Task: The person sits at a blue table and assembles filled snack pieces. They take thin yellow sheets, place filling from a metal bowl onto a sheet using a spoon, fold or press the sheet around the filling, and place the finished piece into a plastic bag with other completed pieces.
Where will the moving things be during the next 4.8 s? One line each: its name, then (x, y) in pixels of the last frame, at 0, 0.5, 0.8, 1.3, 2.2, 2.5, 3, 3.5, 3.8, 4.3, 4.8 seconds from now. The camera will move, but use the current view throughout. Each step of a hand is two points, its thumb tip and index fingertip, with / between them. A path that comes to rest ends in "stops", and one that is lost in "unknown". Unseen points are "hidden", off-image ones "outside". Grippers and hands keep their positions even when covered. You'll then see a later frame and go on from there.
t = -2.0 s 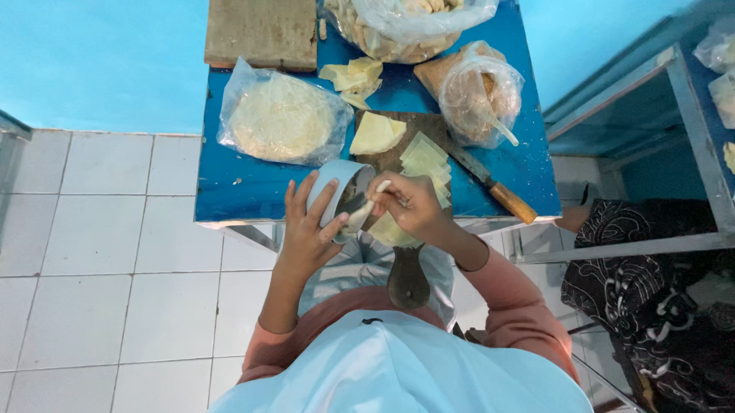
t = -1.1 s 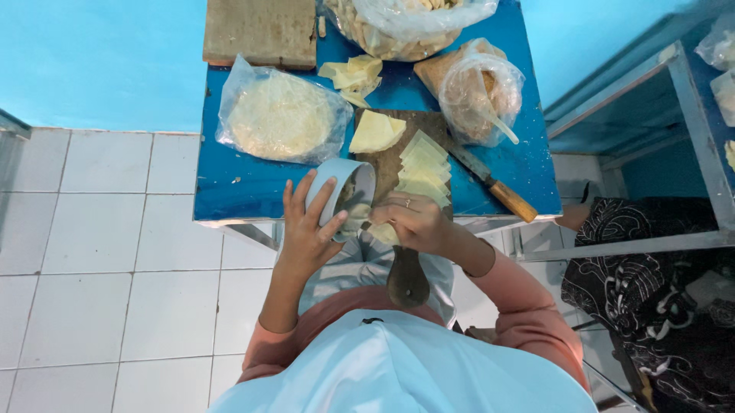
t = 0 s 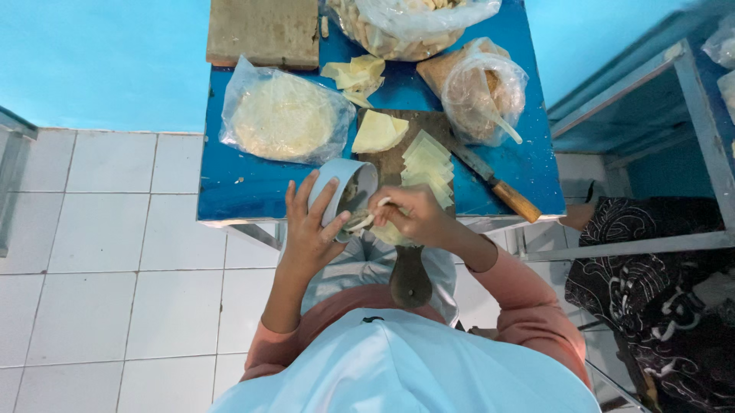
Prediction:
white plastic spoon: (367, 219) (376, 204) (378, 195) (369, 225) (370, 219) (372, 225) (369, 219) (370, 215) (375, 216) (377, 200) (372, 228)
right hand: (383, 211)/(374, 212) (386, 190)/(381, 188) (395, 178)/(387, 176) (399, 237)/(385, 235) (402, 218)/(388, 217) (397, 244)/(379, 239) (403, 218)/(390, 223) (383, 208)/(377, 208) (390, 209)/(385, 207) (387, 196)/(383, 193) (401, 249)/(383, 244)

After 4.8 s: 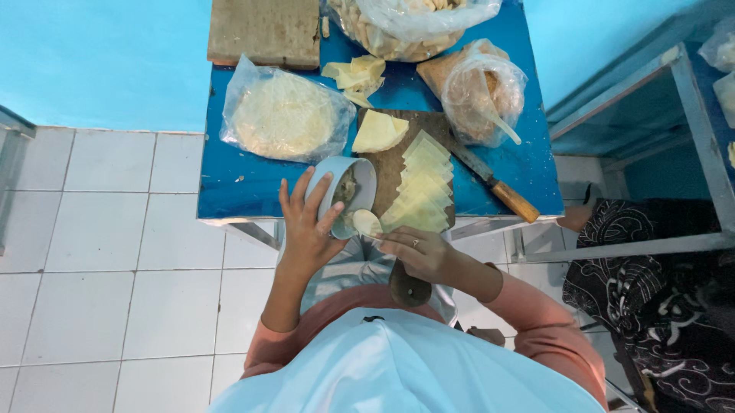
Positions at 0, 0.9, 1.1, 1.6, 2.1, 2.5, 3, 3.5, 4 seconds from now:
light blue bowl of filling: (342, 194) (342, 194) (340, 190) (341, 190) (343, 188) (325, 150) (307, 121) (333, 140) (294, 111)
white plastic spoon: (372, 227) (370, 168) (364, 165) (304, 65) stops
left hand: (355, 227)/(341, 202) (357, 221)/(335, 196) (357, 221)/(334, 185) (356, 220)/(325, 175) (359, 219)/(329, 175) (341, 186)/(290, 131) (334, 162)/(246, 106) (332, 183)/(294, 132) (325, 145)/(252, 97)
right hand: (401, 249)/(383, 244) (383, 164)/(369, 151) (370, 162)/(359, 149) (390, 214)/(358, 202) (397, 218)/(367, 199) (429, 227)/(414, 183) (445, 236)/(440, 198) (420, 230)/(426, 187) (426, 229)/(431, 196)

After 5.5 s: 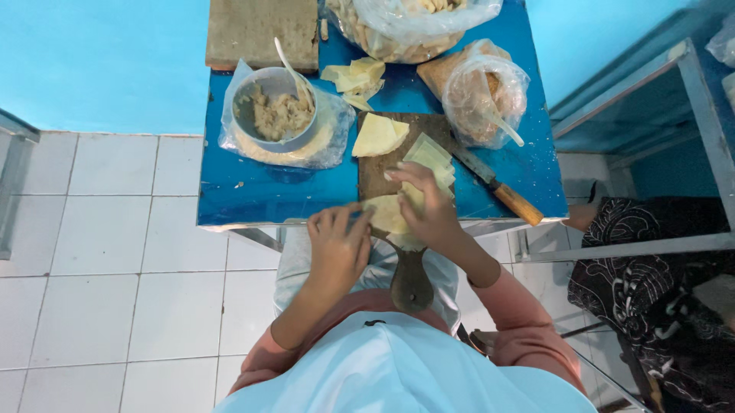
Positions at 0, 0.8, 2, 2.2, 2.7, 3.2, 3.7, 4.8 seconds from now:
left hand: (367, 234)/(371, 208) (379, 209)/(374, 202) (370, 221)/(378, 194) (370, 216)/(373, 196) (372, 213)/(372, 198) (372, 214)/(369, 201) (371, 214)/(368, 204) (369, 213)/(364, 196)
right hand: (400, 197)/(399, 171) (413, 196)/(422, 157) (418, 204)/(406, 181) (414, 208)/(402, 192) (412, 208)/(396, 193) (418, 222)/(409, 178) (403, 230)/(387, 200) (461, 233)/(458, 175)

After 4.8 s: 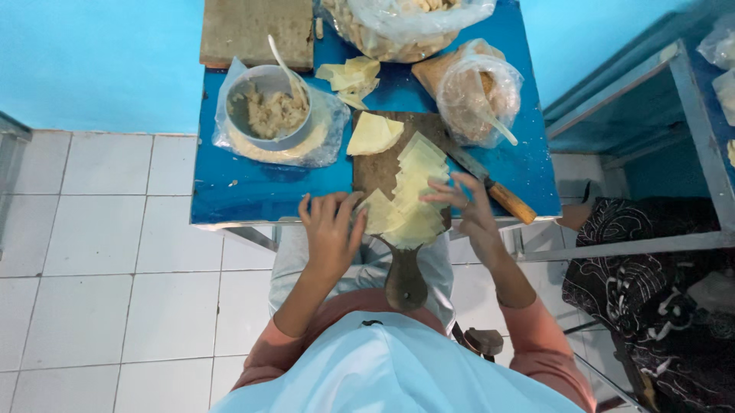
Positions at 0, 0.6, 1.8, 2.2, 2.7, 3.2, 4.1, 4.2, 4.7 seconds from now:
left hand: (363, 212)/(359, 194) (404, 247)/(410, 232) stops
right hand: (455, 231)/(453, 174) (434, 249)/(425, 210) (430, 234)/(435, 199) (430, 231)/(437, 192) (433, 220)/(440, 178) (427, 225)/(426, 191) (427, 209)/(434, 177) (425, 211)/(431, 178) (429, 215)/(432, 181)

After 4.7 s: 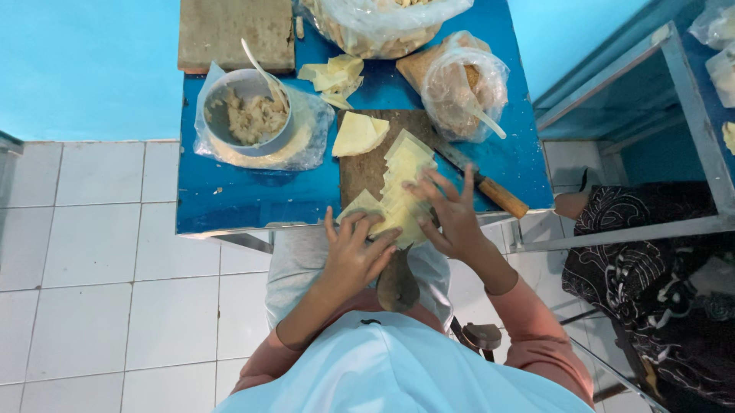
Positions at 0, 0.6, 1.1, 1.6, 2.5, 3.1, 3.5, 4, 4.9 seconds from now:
light blue bowl of filling: (248, 111) (248, 111) (248, 111) (248, 111) (292, 128) (290, 124) (263, 111) stops
left hand: (393, 250)/(399, 232) (392, 250)/(399, 232) (390, 251)/(399, 230) (282, 170)/(180, 153) (312, 174)/(273, 122) (315, 168)/(264, 125) (294, 149)/(204, 106) (391, 209)/(393, 180) (389, 203)/(393, 185)
right hand: (418, 214)/(419, 180) (416, 208)/(418, 172) (415, 206)/(419, 174) (426, 193)/(426, 159) (352, 174)/(319, 129) (341, 172)/(312, 109) (426, 174)/(426, 107) (433, 187)/(436, 136) (422, 187)/(421, 156)

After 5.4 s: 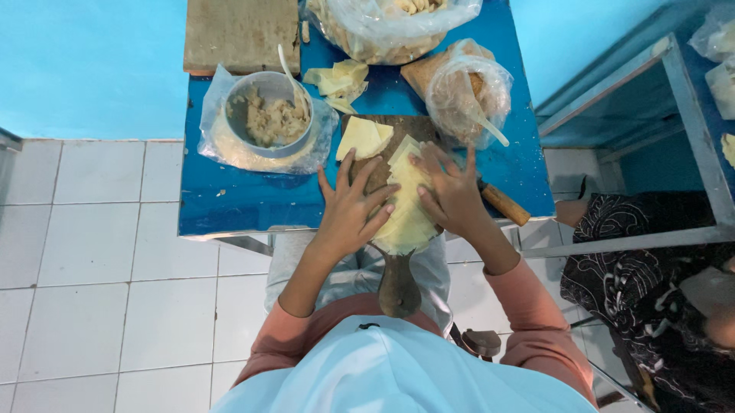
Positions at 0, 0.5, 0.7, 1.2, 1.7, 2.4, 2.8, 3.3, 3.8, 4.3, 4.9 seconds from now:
right hand: (421, 188)/(417, 152) (421, 182)/(423, 150) (427, 193)/(416, 166) (426, 181)/(415, 160) (425, 172)/(429, 129) (419, 174)/(420, 136) (426, 162)/(423, 139) (409, 173)/(412, 130) (416, 174)/(415, 134) (414, 171)/(411, 131) (496, 126)/(527, 86)

